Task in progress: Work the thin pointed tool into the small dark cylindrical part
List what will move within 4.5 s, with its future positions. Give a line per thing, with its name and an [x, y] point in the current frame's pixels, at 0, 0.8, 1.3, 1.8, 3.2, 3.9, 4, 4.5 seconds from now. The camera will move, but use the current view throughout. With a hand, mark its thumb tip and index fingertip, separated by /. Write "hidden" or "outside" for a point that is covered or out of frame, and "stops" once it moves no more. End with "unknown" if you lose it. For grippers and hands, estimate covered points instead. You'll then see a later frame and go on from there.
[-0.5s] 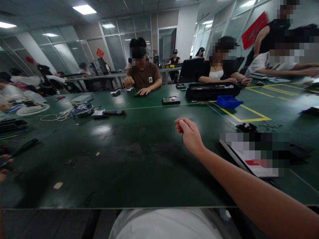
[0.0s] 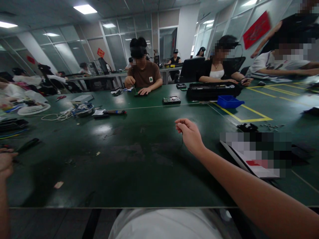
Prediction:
thin red-handled screwdriver: [182, 135] [174, 133] [175, 127] [173, 127] [171, 128] [173, 128] stops
small dark cylinder with silver rim: hidden [114, 120] [157, 134] [154, 134] stops
right hand: [178, 124]/[175, 123] [171, 125]/[171, 131] [180, 118]/[178, 121] [177, 122]/[175, 123] [173, 125]/[172, 125] [177, 120]/[175, 124] stops

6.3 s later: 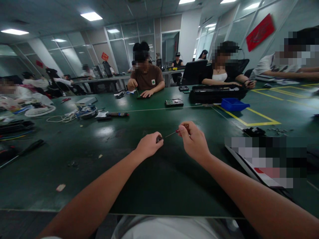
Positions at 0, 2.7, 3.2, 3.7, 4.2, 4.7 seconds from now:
small dark cylinder with silver rim: [159, 139] hidden hidden [60, 140] [132, 126] [156, 138]

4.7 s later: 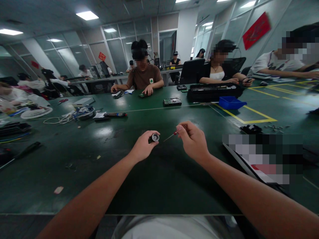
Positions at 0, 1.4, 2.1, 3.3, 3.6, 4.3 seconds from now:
right hand: [178, 126]/[176, 129] [176, 132]/[172, 135] [175, 130]/[171, 126] [176, 127]/[175, 130] [176, 128]/[175, 131] [179, 125]/[178, 128]

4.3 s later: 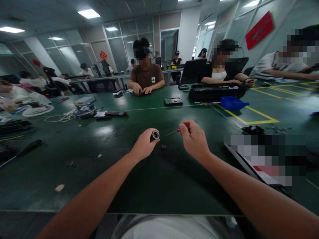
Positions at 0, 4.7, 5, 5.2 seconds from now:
small dark cylinder with silver rim: [155, 135] hidden hidden [78, 132]
right hand: [181, 124]/[180, 128] [176, 127]/[175, 130] [175, 128]/[173, 130] [174, 128]/[173, 130]

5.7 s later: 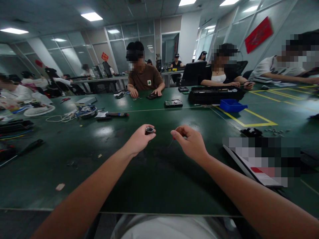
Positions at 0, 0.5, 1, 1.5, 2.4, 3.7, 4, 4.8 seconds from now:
small dark cylinder with silver rim: [150, 131] [157, 139] stops
left hand: [155, 135]/[154, 128] [161, 144]/[162, 136] [160, 144]/[162, 135] [160, 144]/[162, 135] [160, 144]/[161, 136] [160, 143]/[161, 135] stops
right hand: [172, 131]/[175, 137] [176, 129]/[175, 130] [176, 128]/[175, 130] [172, 130]/[178, 138] [176, 130]/[172, 130] [175, 129]/[174, 133] [175, 130]/[172, 135] [180, 125]/[178, 131]

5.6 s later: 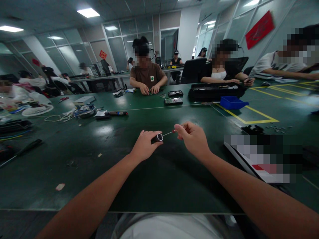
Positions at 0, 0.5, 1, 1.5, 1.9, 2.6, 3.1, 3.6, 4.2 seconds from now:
thin red-handled screwdriver: [174, 131] [175, 133] [174, 132] [178, 129] [175, 131] [173, 134] [171, 133] [177, 130] [183, 124]
small round insert: hidden hidden hidden hidden hidden hidden hidden [162, 137] [174, 142]
right hand: [175, 125]/[176, 131] [179, 126]/[175, 129] [178, 127]/[177, 126] [184, 120]/[182, 126] [179, 123]/[177, 127] [174, 128]/[172, 133] [175, 129]/[170, 126] [181, 121]/[179, 126] [191, 117]/[187, 120]

